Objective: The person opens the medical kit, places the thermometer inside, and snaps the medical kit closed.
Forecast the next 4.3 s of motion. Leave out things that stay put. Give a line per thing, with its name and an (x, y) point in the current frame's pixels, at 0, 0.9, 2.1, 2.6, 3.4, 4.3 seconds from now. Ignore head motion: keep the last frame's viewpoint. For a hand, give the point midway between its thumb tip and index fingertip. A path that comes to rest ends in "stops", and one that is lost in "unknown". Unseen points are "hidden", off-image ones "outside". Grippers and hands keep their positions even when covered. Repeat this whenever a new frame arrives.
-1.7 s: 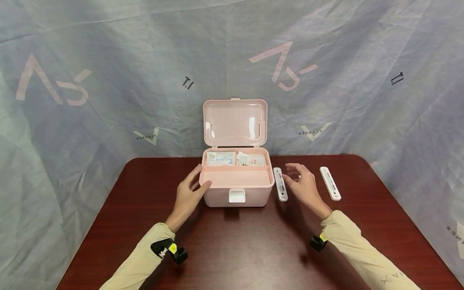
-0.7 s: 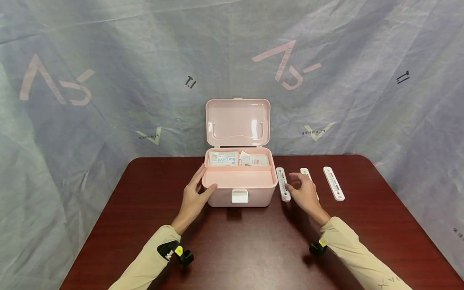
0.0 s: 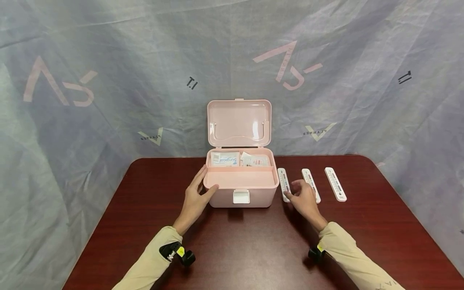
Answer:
white thermometer case: (285, 184) (285, 184) (289, 185) (291, 183) (293, 179) (293, 174)
right hand: (290, 188) (287, 193) (296, 194) (299, 193) (302, 190) (303, 186)

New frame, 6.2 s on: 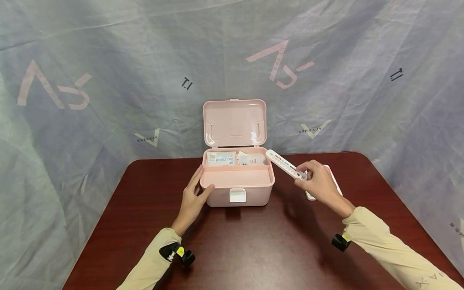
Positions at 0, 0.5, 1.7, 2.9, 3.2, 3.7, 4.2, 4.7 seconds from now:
white thermometer case: (286, 164) (283, 165) (272, 168) (264, 168) (262, 168) (256, 168) (251, 169) (248, 170)
right hand: (298, 176) (296, 175) (287, 177) (278, 176) (276, 176) (271, 175) (267, 174) (264, 173)

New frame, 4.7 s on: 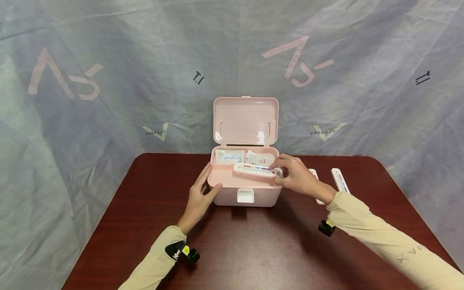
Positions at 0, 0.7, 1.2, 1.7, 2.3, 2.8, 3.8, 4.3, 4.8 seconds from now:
right hand: (274, 175) (268, 175) (264, 177) (265, 177) (268, 179) (268, 178) (272, 172) (274, 170) (277, 170)

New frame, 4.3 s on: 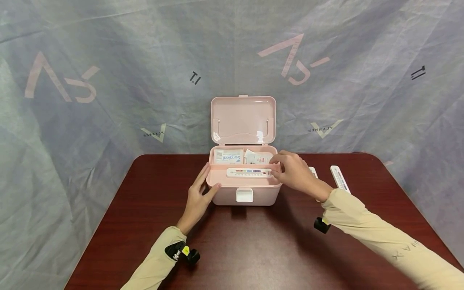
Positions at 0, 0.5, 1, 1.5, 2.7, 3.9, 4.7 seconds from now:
right hand: (273, 168) (276, 168) (280, 168) (284, 168) (297, 172) (309, 178) (312, 182)

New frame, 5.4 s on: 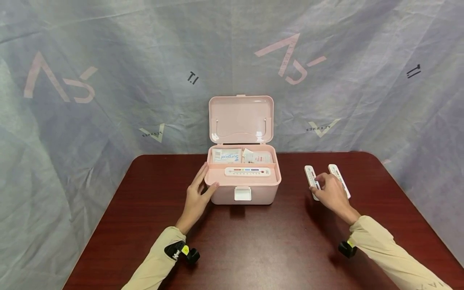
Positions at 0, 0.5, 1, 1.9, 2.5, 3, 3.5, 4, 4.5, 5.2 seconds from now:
white thermometer case: (313, 183) (313, 183) (314, 182) (311, 182) (315, 180) (315, 179) (313, 178) (311, 178) (308, 177) (305, 177)

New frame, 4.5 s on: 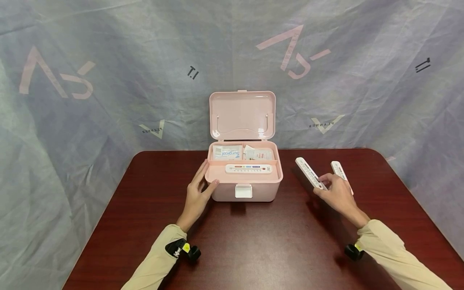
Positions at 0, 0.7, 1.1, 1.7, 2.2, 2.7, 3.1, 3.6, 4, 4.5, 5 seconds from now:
white thermometer case: (310, 175) (307, 174) (305, 174) (303, 173) (301, 172) (300, 172) (300, 171) (299, 169) (297, 167) (293, 167) (289, 168)
right hand: (318, 186) (314, 184) (313, 184) (311, 185) (310, 184) (309, 184) (309, 184) (309, 181) (307, 180) (304, 180) (302, 180)

